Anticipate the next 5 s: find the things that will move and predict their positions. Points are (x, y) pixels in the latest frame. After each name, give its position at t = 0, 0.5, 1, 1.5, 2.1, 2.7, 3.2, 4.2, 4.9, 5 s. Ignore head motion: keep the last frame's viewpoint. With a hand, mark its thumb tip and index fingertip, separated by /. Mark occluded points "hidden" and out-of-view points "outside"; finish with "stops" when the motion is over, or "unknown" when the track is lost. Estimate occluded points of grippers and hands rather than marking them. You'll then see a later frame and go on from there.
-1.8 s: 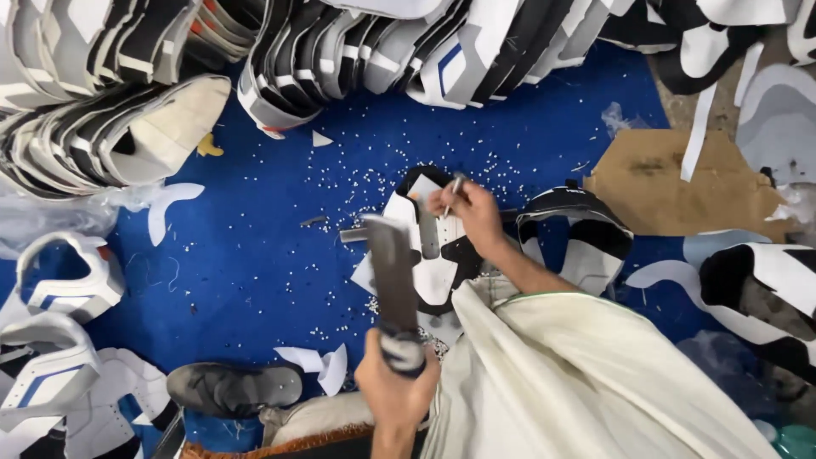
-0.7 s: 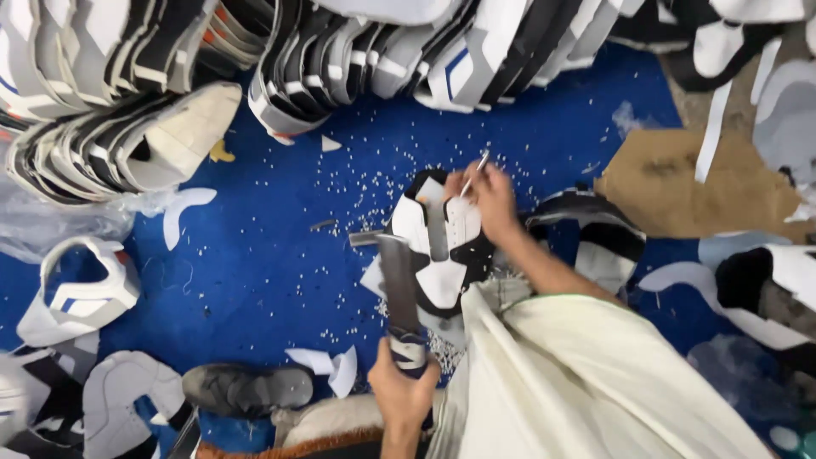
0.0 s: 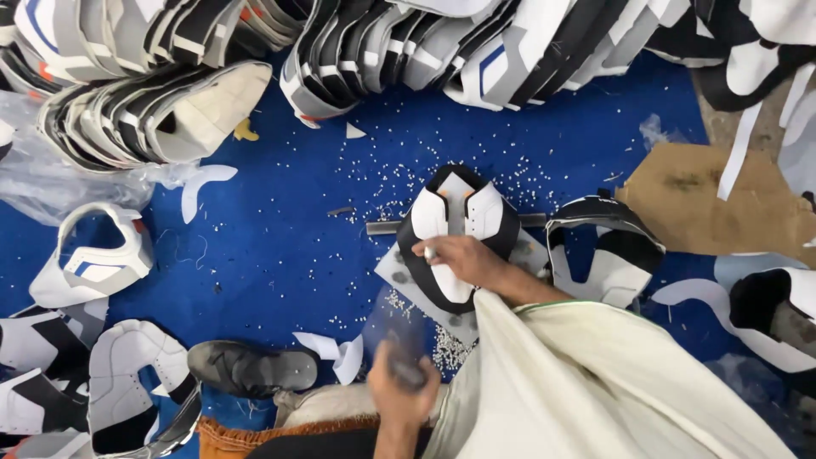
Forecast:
flat metal bar with taped handle: (399, 342) (372, 400) (395, 372) (396, 342) (417, 280) (414, 259) (406, 337) stops
small metal hole punch: (430, 254) (440, 225) (437, 218) (435, 211) (436, 212) (516, 236) (576, 254) hidden hidden hidden
black and white shoe upper: (603, 250) (603, 250) (603, 250) (603, 250) (603, 250) (603, 250) (608, 230) (452, 260) (456, 232) (457, 230)
left hand: (431, 357)/(408, 344) (427, 357)/(407, 349) (425, 342)/(403, 336) (425, 328)/(400, 317) (433, 320)/(411, 307) (427, 322)/(403, 309) (411, 373)/(371, 340) (400, 249)/(393, 236) (441, 292)/(452, 266) (448, 300)/(463, 272)
right hand: (433, 253)/(423, 244) (439, 235)/(429, 230) (432, 225)/(426, 220) (434, 221)/(428, 219) (440, 216)/(432, 207) (433, 213)/(422, 204) (583, 247)/(568, 241) (483, 274)/(500, 258) (495, 289)/(480, 257) (495, 289)/(483, 255)

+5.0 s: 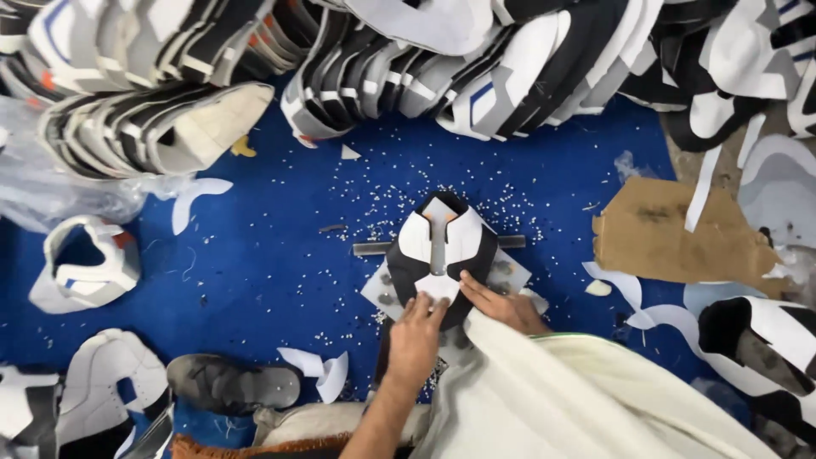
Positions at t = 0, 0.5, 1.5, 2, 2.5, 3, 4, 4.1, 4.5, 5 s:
flat metal bar with taped handle: (391, 363) (391, 363) (387, 391) (370, 453) (391, 348) (424, 315) (429, 303) (413, 306) (429, 291) (416, 314)
small metal hole punch: hidden hidden (449, 248) (445, 273) (453, 246) (450, 257) (458, 227) (459, 224) (454, 229) (447, 234)
left hand: (432, 326)/(446, 298) (456, 325)/(447, 306) (402, 453)/(379, 412) (424, 420)/(402, 405) (431, 403)/(401, 393) (434, 376)/(409, 358) (435, 364)/(408, 347) (433, 362)/(412, 350) (435, 352)/(411, 335) (430, 351)/(407, 338)
right hand: (477, 315)/(466, 282) (473, 282)/(462, 271) (446, 252)/(445, 253) (441, 281)/(431, 271) (451, 249)/(445, 254) (450, 263)/(440, 259) (452, 255)/(437, 243) (456, 229)/(446, 225) (444, 246)/(437, 236) (444, 233)/(437, 226)

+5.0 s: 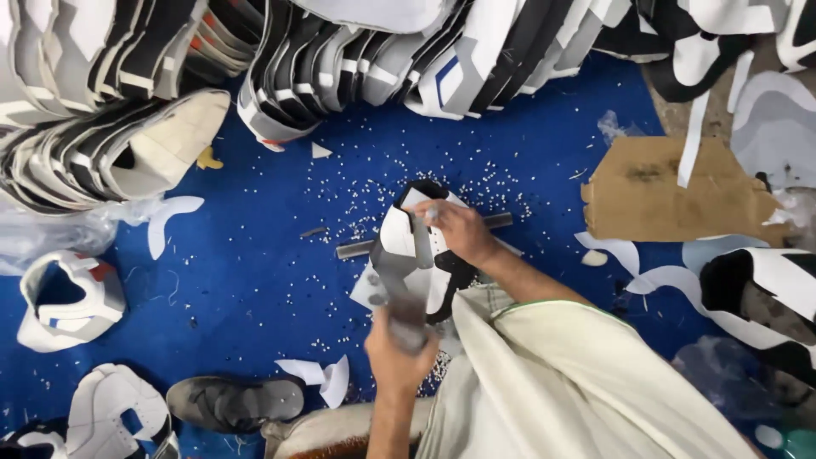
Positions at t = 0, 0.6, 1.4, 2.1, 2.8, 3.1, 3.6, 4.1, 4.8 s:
flat metal bar with taped handle: (403, 300) (320, 388) (391, 329) (359, 311) (341, 426) (373, 295) (378, 296) (408, 354) (408, 354)
small metal hole punch: (432, 213) (410, 231) (407, 247) (413, 202) (407, 200) (416, 198) (404, 212) (559, 217) (809, 278)
black and white shoe upper: (765, 306) (765, 306) (765, 306) (765, 306) (765, 306) (765, 306) (765, 306) (765, 306) outside
left hand: (423, 333)/(399, 323) (394, 420)/(367, 394) (412, 345)/(389, 338) (409, 361)/(381, 352) (408, 354)/(375, 345) (412, 340)/(387, 335) (403, 351)/(376, 341) (384, 322)/(345, 304) (329, 270)/(306, 251)
right hand: (429, 212)/(421, 206) (407, 236)/(400, 239) (419, 246)/(407, 242) (408, 212)/(402, 215) (405, 211)/(402, 212) (412, 194)/(406, 202) (404, 214)/(396, 206) (560, 217)/(547, 212) (768, 269)/(783, 252)

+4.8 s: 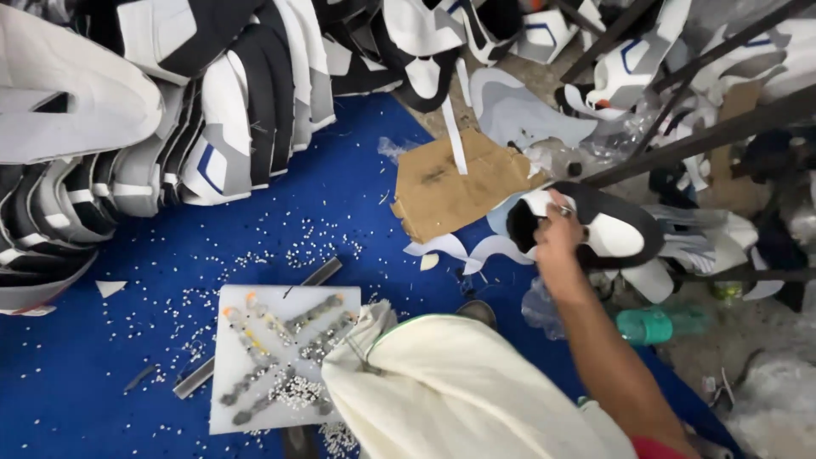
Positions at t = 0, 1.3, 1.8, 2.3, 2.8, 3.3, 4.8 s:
black and white shoe upper: (587, 226) hidden hidden outside (75, 348) (217, 370) (218, 354)
crumpled clear plastic bag: (543, 306) (582, 315) (560, 310) hidden hidden hidden hidden
right hand: (541, 216)/(541, 200) (559, 347)/(565, 317) (463, 282)/(462, 279) (309, 451)/(265, 417) (212, 276)/(172, 259) (341, 341)/(295, 334) (347, 337)/(306, 328)

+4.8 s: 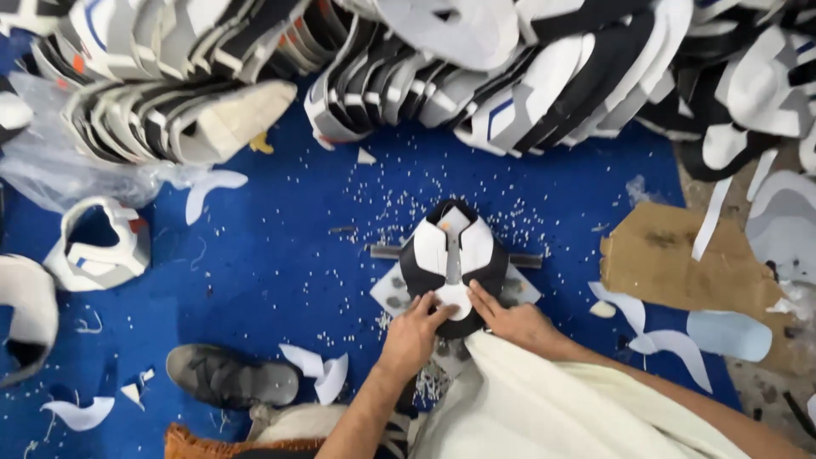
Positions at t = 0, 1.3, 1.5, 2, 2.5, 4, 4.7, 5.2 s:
flat metal bar with taped handle: (404, 377) (404, 377) (404, 377) (404, 377) (404, 377) (404, 377) (404, 377) (400, 405)
small metal hole punch: hidden (598, 119) hidden hidden hidden hidden hidden (542, 285)
black and white shoe upper: (453, 265) (464, 281) stops
nested stack of grey, black and white shoe uppers: (478, 96) (503, 65) (510, 67) (594, 200) (696, 238) stops
left hand: (431, 332)/(454, 305) (415, 111)/(392, 41) (420, 118)/(401, 57) (553, 168)/(546, 163) (564, 200)/(581, 167) (546, 235)/(510, 178) (422, 450)/(393, 401) outside/(387, 413)
right hand: (497, 322)/(473, 290) (569, 123)/(584, 122) (556, 144)/(568, 139) (696, 334)/(684, 332) (732, 294)/(719, 283) (659, 169)/(671, 143) unknown

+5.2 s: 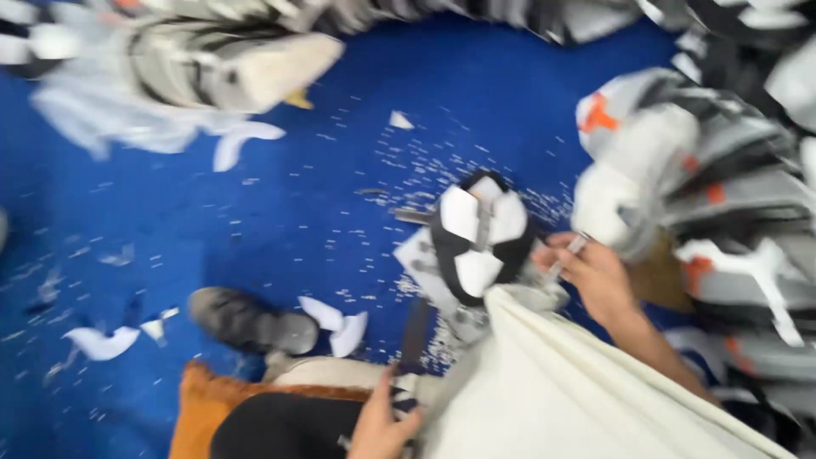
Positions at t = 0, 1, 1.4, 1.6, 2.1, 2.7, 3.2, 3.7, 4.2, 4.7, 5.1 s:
flat metal bar with taped handle: (411, 357) (436, 339) (410, 397) (466, 297) (402, 401) (468, 306) (477, 275) (464, 303) (404, 390) (415, 305) (386, 419)
small metal hole punch: (566, 255) (498, 234) (494, 255) (494, 252) (505, 232) (490, 244) (493, 237) (496, 230) (515, 196) (472, 232) (472, 232)
left hand: (425, 415)/(397, 363) (444, 398)/(424, 363) (463, 366)/(433, 330) (468, 352)/(450, 337) (466, 365)/(441, 343) (470, 342)/(449, 326) (471, 334)/(451, 316) (474, 329)/(450, 313) (472, 347)/(442, 319) (448, 363)/(422, 354) (448, 380)/(419, 365)
right hand: (561, 249)/(553, 242) (494, 241)/(490, 241) (488, 259)/(478, 246) (493, 261)/(482, 250) (500, 241)/(490, 239) (497, 244)/(484, 240) (499, 240)/(488, 232) (503, 226)/(494, 216) (512, 201)/(505, 204) (474, 229)/(468, 229) (472, 246)/(467, 247)

